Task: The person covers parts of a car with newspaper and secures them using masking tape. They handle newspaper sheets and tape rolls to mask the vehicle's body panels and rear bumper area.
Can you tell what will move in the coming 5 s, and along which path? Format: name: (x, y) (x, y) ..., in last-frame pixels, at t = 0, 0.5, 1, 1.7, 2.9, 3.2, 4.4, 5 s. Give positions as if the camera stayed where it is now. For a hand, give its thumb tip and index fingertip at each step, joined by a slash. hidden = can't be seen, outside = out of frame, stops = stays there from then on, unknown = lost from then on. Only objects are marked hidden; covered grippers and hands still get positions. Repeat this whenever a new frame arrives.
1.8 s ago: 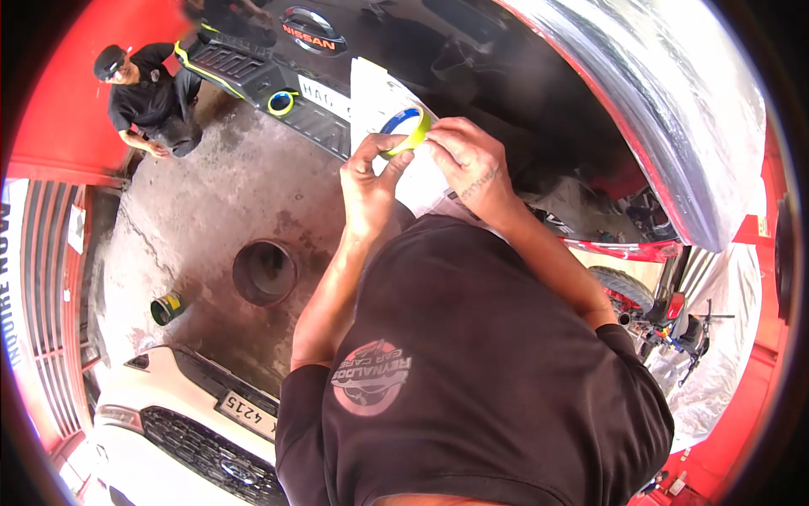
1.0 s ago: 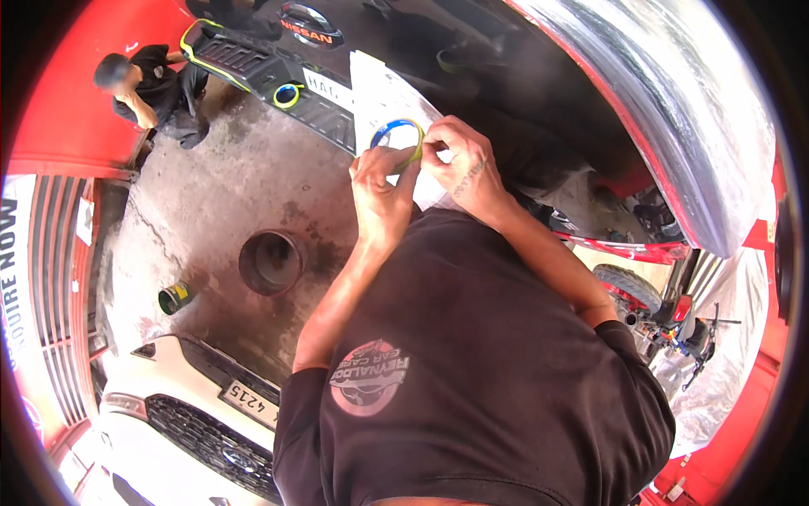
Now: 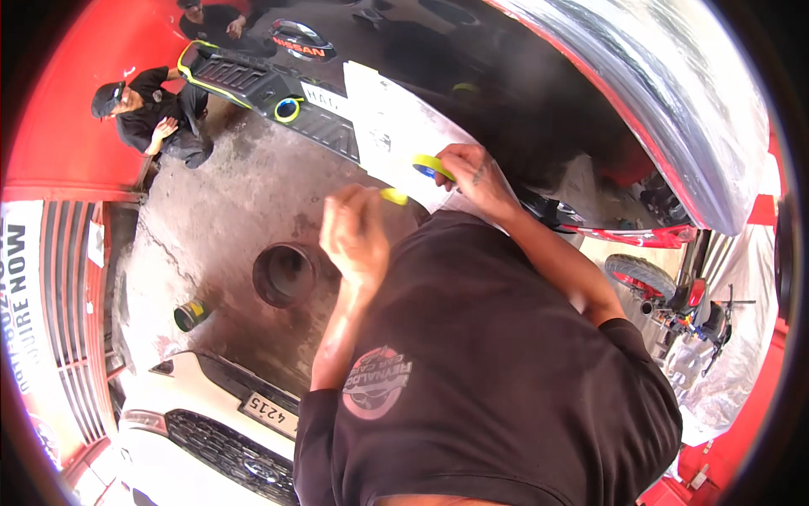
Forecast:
yellow masking tape roll with blue core: (434, 168) (443, 209) (473, 214) (581, 229) (595, 239) (585, 254) (544, 312) (541, 277)
open newspaper sheet: (398, 129) (398, 129) (414, 136) (477, 171) (473, 174) (469, 170) (478, 176) (478, 176)
strip of yellow masking tape: (393, 196) (419, 184) (475, 198) (594, 212) (601, 208) (597, 204) stops
left hand: (372, 194)/(372, 192) (402, 178)/(398, 170) (498, 168)/(497, 164) (558, 210)/(549, 195) (576, 197)/(550, 192) (579, 197)/(553, 193) (544, 335)/(546, 324) (540, 293)/(541, 280)
right hand: (442, 164)/(434, 172) (438, 186)/(433, 185) (476, 205)/(478, 199) (589, 217)/(591, 213) (603, 222)/(606, 229) (595, 207)/(597, 221) (561, 322)/(564, 318) (562, 280)/(559, 276)

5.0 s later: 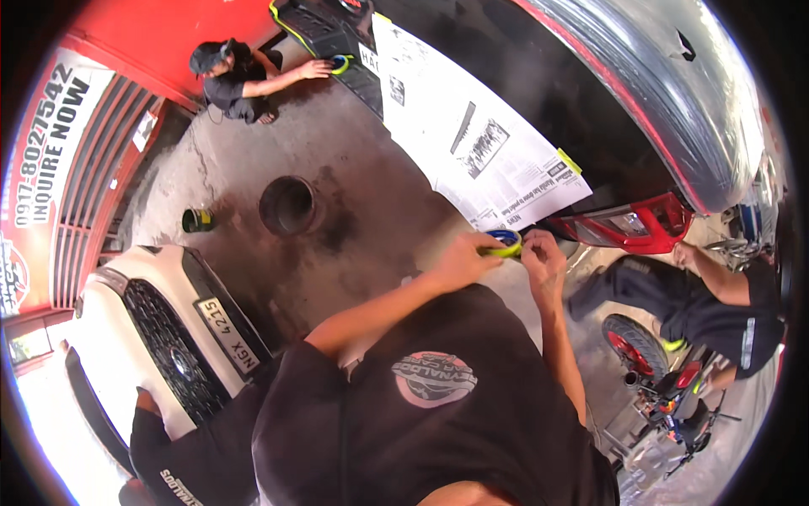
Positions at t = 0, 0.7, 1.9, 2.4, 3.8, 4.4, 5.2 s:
yellow masking tape roll with blue core: (502, 243) (499, 275) (525, 256) (529, 282) hidden hidden hidden
left hand: (497, 260)/(502, 248) (488, 274)/(486, 272) (494, 236)/(493, 237) (496, 235)/(495, 237) (424, 295)/(422, 296) (504, 298)/(498, 296) (604, 239)/(600, 239)
right hand: (524, 251)/(523, 248) (508, 270)/(498, 269) (509, 243)/(499, 228) (520, 270)/(510, 258) (532, 324)/(530, 320) (529, 351)/(530, 345) (595, 324)/(595, 319)

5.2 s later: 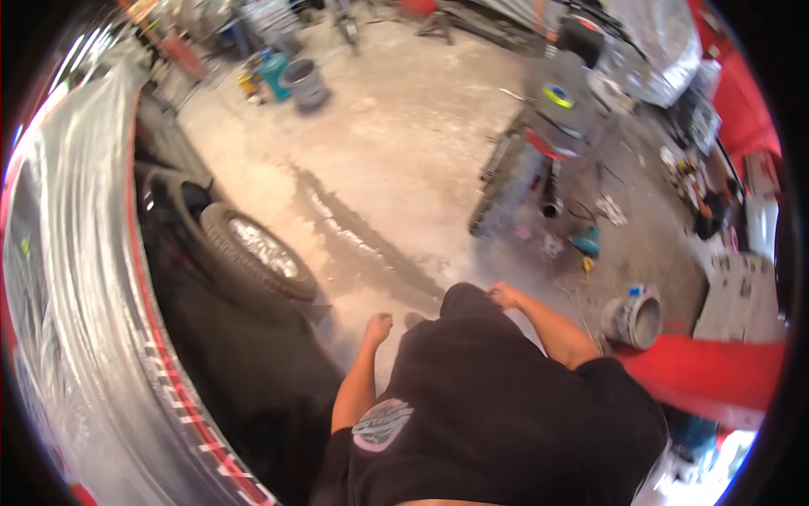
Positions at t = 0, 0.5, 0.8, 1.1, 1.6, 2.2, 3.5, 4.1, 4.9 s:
yellow masking tape roll with blue core: hidden hidden hidden hidden hidden hidden outside outside (234, 9)
folded newspaper sheet with World headline: hidden hidden hidden hidden hidden hidden (249, 6) outside (223, 5)
left hand: (389, 318)/(390, 316) (343, 266)/(347, 267) (315, 244)/(320, 245) (301, 194)/(306, 197) (221, 133)/(224, 137) (226, 95)/(227, 97) (240, 8)/(238, 11) (233, 1)/outside (220, 9)/(225, 8)
right hand: (490, 302)/(484, 298) (454, 241)/(457, 240) (395, 118)/(390, 121) (341, 101)/(337, 106) (319, 93)/(320, 99) (282, 36)/(281, 38) (247, 3)/(248, 1) (237, 4)/(237, 2) (224, 15)/(229, 9)

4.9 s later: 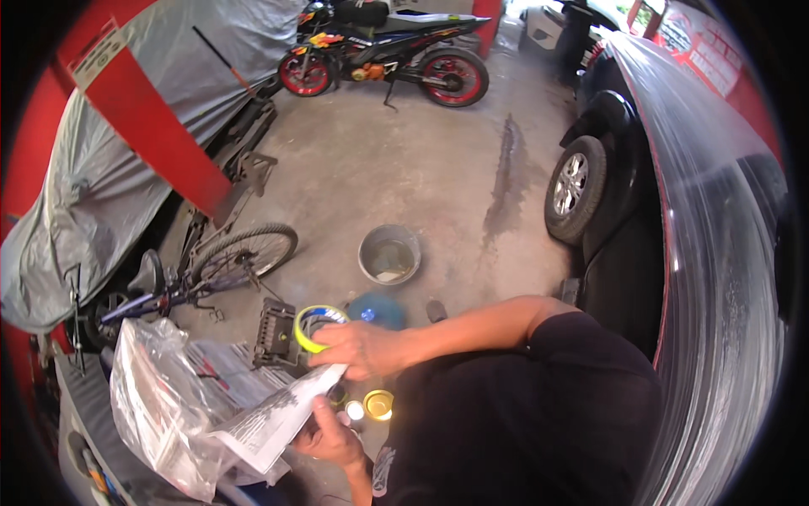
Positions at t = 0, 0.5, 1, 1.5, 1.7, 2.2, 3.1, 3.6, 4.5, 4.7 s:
yellow masking tape roll with blue core: (320, 328) (474, 218) (545, 168) (523, 132) (517, 101) (514, 73) (535, 44) (538, 41) (548, 35) (549, 31)
folded newspaper sheet with World headline: (278, 417) (444, 278) (507, 177) (501, 130) (496, 93) (498, 73) (521, 44) (528, 44) (537, 33) (540, 30)
left hand: (315, 399)/(301, 387) (407, 285)/(384, 266) (459, 154)/(457, 170) (525, 147)/(515, 132) (514, 107)/(506, 99) (511, 78)/(507, 76) (526, 43)/(526, 43) (528, 40)/(530, 43) (538, 32)/(540, 35) (540, 28)/(542, 31)
right hand: (335, 378)/(311, 360) (488, 250)/(479, 244) (550, 178)/(546, 181) (520, 135)/(516, 143) (513, 103)/(510, 107) (509, 72)/(506, 72) (529, 44)/(529, 45) (531, 39)/(532, 41) (541, 33)/(542, 34) (543, 30)/(545, 31)

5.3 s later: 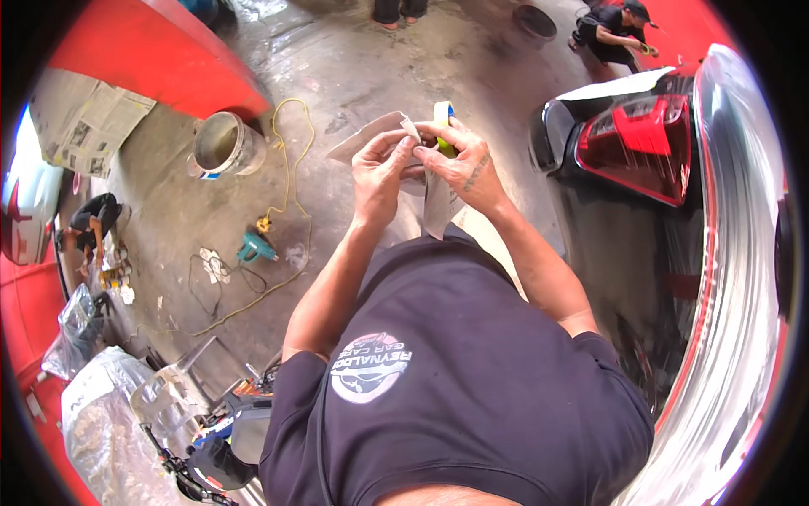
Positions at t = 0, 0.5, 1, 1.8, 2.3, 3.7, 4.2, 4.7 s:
yellow masking tape roll with blue core: (444, 126) (417, 98) (431, 98) (446, 51) (506, 75) hidden (435, 114) (411, 112)
folded newspaper sheet with World headline: (404, 154) (381, 125) (386, 151) (387, 125) (397, 129) (409, 154) (372, 149) (321, 109)
left hand: (409, 139)/(416, 132) (388, 114)/(391, 109) (378, 133)/(379, 132) (314, 102)/(280, 89) (296, 88)/(309, 91) (327, 175)/(334, 173) (349, 136)/(357, 141) (376, 131)/(381, 124)
right hand: (422, 151)/(419, 129) (405, 122)/(394, 104) (426, 106)/(426, 118) (466, 60)/(460, 72) (520, 76)/(502, 74) (478, 111)/(470, 107) (413, 144)/(411, 120) (385, 148)/(385, 115)

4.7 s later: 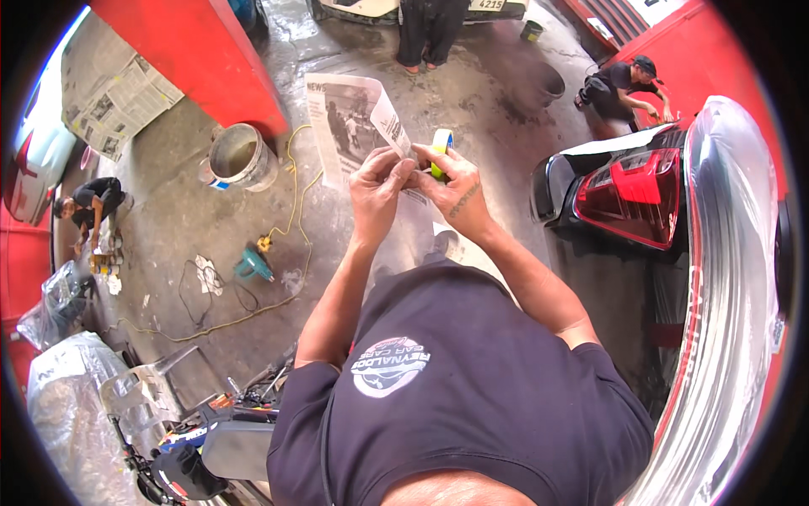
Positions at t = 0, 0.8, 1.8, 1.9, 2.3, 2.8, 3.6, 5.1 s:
yellow masking tape roll with blue core: (441, 149) (451, 152) (452, 172) (451, 172) (453, 171) (457, 164) (468, 157) (611, 135)
folded newspaper sheet with World headline: (364, 133) (391, 159) (405, 148) (405, 148) (415, 148) (422, 149) (436, 135) (563, 71)
left hand: (410, 161)/(415, 156) (424, 163)/(422, 157) (435, 179)/(432, 162) (435, 177)/(432, 162) (430, 170)/(429, 162) (430, 169)/(431, 165) (445, 159)/(447, 156) (499, 28)/(497, 34)
right hand: (415, 178)/(418, 149) (438, 172)/(430, 160) (438, 167)/(432, 164) (438, 166)/(432, 164) (436, 170)/(429, 165) (438, 169)/(434, 167) (450, 155)/(450, 156) (623, 131)/(622, 132)

